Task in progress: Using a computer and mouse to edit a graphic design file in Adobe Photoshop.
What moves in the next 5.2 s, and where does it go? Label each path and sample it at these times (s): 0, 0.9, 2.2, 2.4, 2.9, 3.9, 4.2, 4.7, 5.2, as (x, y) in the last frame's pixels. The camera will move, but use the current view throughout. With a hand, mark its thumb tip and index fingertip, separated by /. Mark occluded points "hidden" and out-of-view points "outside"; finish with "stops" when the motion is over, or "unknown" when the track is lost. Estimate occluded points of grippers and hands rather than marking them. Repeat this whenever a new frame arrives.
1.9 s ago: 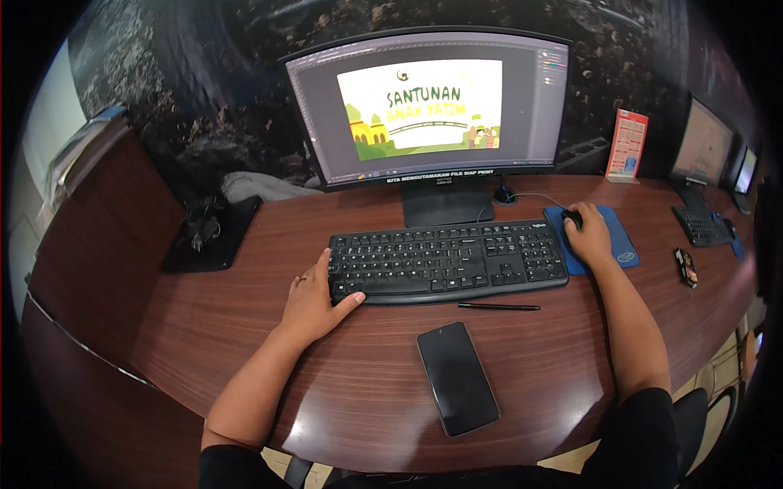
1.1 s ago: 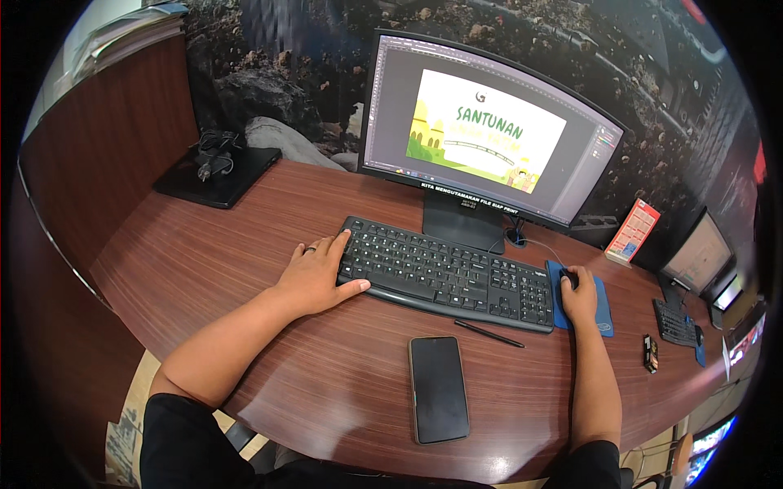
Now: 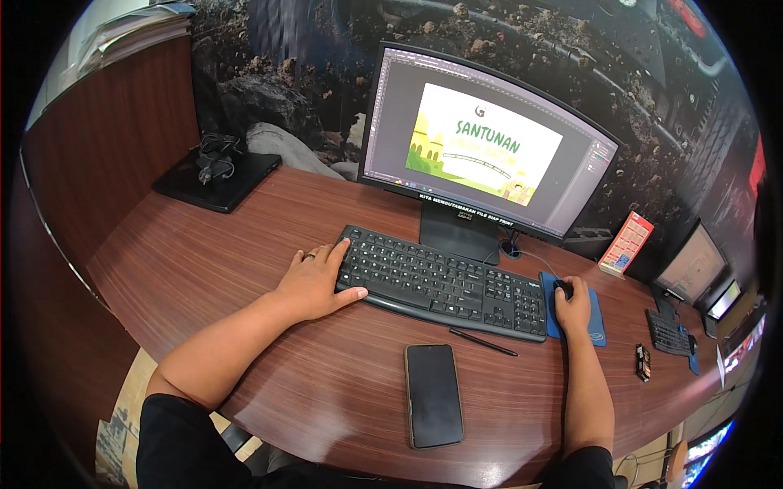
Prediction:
right hand: (560, 290)/(565, 282) (559, 290)/(565, 283) (554, 291)/(561, 283) (544, 297)/(555, 278) (554, 291)/(565, 276) (546, 300)/(554, 281) (548, 295)/(558, 277) (553, 293)/(558, 282) (555, 294)/(559, 284)

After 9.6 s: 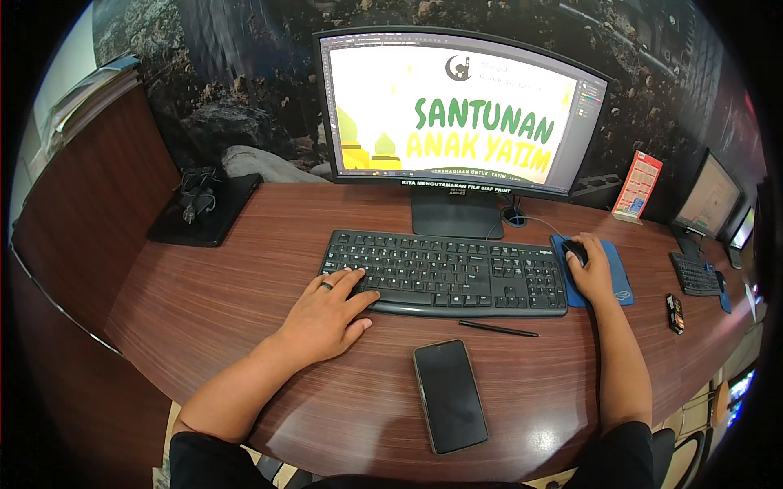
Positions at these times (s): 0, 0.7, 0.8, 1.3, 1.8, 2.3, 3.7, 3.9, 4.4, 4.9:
left hand: (367, 323)/(375, 294) (358, 307)/(365, 278) (328, 283)/(331, 249) (324, 281)/(325, 240) (325, 279)/(330, 240) (332, 283)/(323, 244) (345, 298)/(322, 241) stops
right hand: (572, 255)/(575, 241) (573, 254)/(578, 241) (570, 254)/(572, 242) (560, 265)/(556, 259) (564, 266)/(563, 265) (577, 245)/(584, 234) (567, 248)/(573, 232) (571, 249)/(574, 238) stops

